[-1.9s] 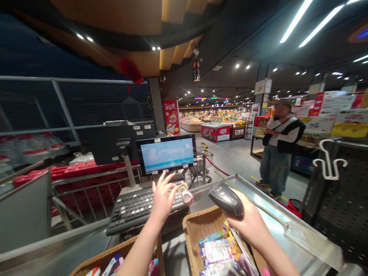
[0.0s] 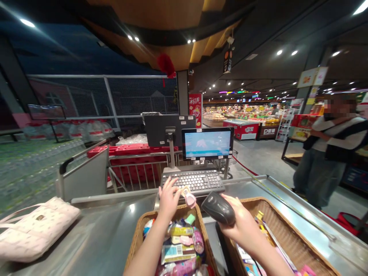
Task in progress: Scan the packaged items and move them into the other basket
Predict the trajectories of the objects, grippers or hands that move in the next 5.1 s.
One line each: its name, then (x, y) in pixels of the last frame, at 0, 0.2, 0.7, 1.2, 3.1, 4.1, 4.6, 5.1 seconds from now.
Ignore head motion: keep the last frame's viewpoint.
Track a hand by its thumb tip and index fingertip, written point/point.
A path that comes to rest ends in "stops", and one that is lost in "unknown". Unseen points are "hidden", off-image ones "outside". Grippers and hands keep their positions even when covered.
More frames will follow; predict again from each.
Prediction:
black barcode scanner: (219, 209) (213, 212) (215, 212) (272, 218) (321, 218) (286, 195) (247, 197) (233, 203)
small pink ring-handled candy: (189, 198) (183, 208) (179, 223) hidden hidden hidden hidden hidden
long white and navy packet: hidden hidden hidden hidden hidden (233, 189) (214, 179) (202, 178)
left hand: (179, 189)/(181, 195) (173, 200)/(176, 206) (173, 213)/(175, 216) (224, 224)/(224, 222) unknown
right hand: (226, 224)/(214, 205) (220, 226)/(209, 211) (220, 226)/(210, 207) (276, 232)/(266, 210) (327, 232)/(315, 210) (289, 208)/(281, 189) (251, 210)/(243, 194) (239, 220)/(227, 198)

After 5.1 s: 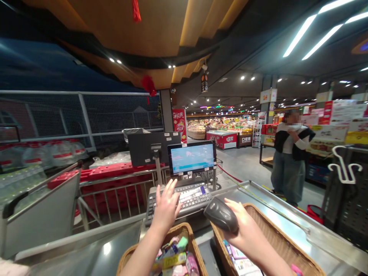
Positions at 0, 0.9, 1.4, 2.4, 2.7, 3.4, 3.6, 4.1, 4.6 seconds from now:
black barcode scanner: (221, 215) (200, 235) (193, 246) (250, 229) (285, 224) (311, 218) (308, 217) (298, 215) (282, 212)
long white and navy packet: (191, 193) (173, 209) (159, 235) (152, 249) stops
light pink candy stick pack: hidden hidden hidden hidden hidden hidden hidden (255, 229) (232, 215)
left hand: (179, 201)/(180, 200) (153, 220)/(155, 219) (143, 252)/(143, 252) (201, 241)/(203, 230) (245, 248)/(247, 234) (275, 256)/(282, 262) (274, 257)/(280, 258) (248, 234)/(249, 231) (224, 220)/(226, 217)
right hand: (229, 232)/(216, 211) (207, 253)/(195, 235) (200, 265)/(187, 241) (259, 247)/(245, 226) (290, 241)/(277, 218) (318, 232)/(305, 212) (316, 231)/(302, 211) (304, 227)/(292, 206) (285, 223)/(276, 204)

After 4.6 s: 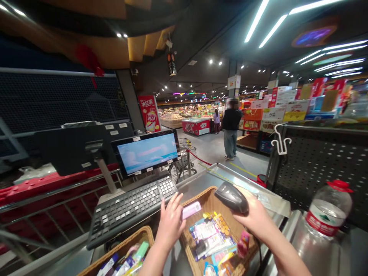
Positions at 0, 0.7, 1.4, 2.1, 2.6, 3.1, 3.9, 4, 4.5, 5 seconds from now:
black barcode scanner: (232, 199) (189, 213) (177, 228) (155, 257) (172, 249) (221, 221) (241, 202) (240, 201) (240, 199) (243, 199)
light pink candy stick pack: (191, 210) (153, 206) (139, 213) (122, 259) (127, 261) stops
left hand: (181, 218)/(184, 214) (139, 218)/(142, 214) (121, 228)/(124, 222) outside (120, 273)/(126, 261) (193, 241)/(189, 225) (213, 214)/(208, 207) (211, 213)/(208, 206) (205, 208)/(205, 206) (211, 213)/(213, 209)
right hand: (234, 210)/(228, 192) (196, 227)/(184, 211) (184, 243)/(171, 233) outside/(151, 266) (180, 269)/(166, 248) (229, 240)/(214, 214) (240, 215)/(232, 195) (239, 213)/(231, 196) (242, 211)/(233, 194) (246, 211)/(236, 194)

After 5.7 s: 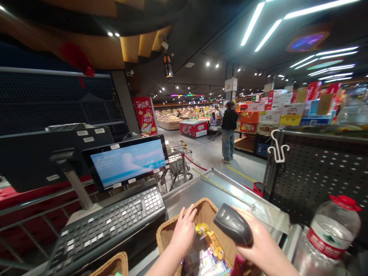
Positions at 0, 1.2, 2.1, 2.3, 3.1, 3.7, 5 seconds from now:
black barcode scanner: (233, 225) (146, 274) outside outside outside (220, 256) (234, 211)
small yellow candy pack: (201, 228) (128, 226) (89, 256) (81, 272) outside stops
left hand: (194, 228)/(196, 229) (81, 264)/(95, 248) outside outside outside (176, 263)/(179, 239) unknown
right hand: (233, 240)/(225, 217) outside/(138, 267) outside outside outside outside/(211, 245) (238, 226)/(226, 203)

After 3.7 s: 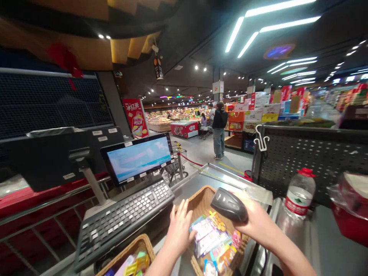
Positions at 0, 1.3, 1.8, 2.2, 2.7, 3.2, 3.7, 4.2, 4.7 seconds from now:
black barcode scanner: (229, 205) (234, 184) (232, 183) (230, 184) (231, 187) (215, 183) (178, 203) (154, 238) (149, 264)
orange-yellow snack pouch: (219, 222) (219, 222) (219, 222) (219, 222) (216, 206) (188, 186) (151, 188) (126, 208) (107, 240)
right hand: (235, 220)/(222, 201) (238, 193)/(227, 180) (234, 191)/(226, 179) (232, 193)/(225, 181) (233, 196)/(224, 185) (218, 195)/(212, 178) (184, 217)/(171, 203) (167, 257)/(147, 242) outside/(142, 271)

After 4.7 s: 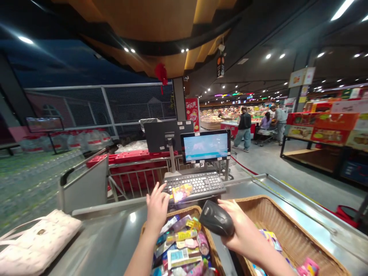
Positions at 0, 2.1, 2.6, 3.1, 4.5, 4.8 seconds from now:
black barcode scanner: (217, 219) (325, 215) (325, 215) (310, 215) (238, 194) (232, 196)
flat pink-purple candy packet: (250, 232) (250, 232) hidden hidden (190, 177) (186, 179)
right hand: (228, 237)/(211, 219) (329, 227)/(313, 203) (329, 229)/(313, 203) (317, 230)/(297, 203) (247, 209)/(232, 190) (239, 210)/(227, 192)

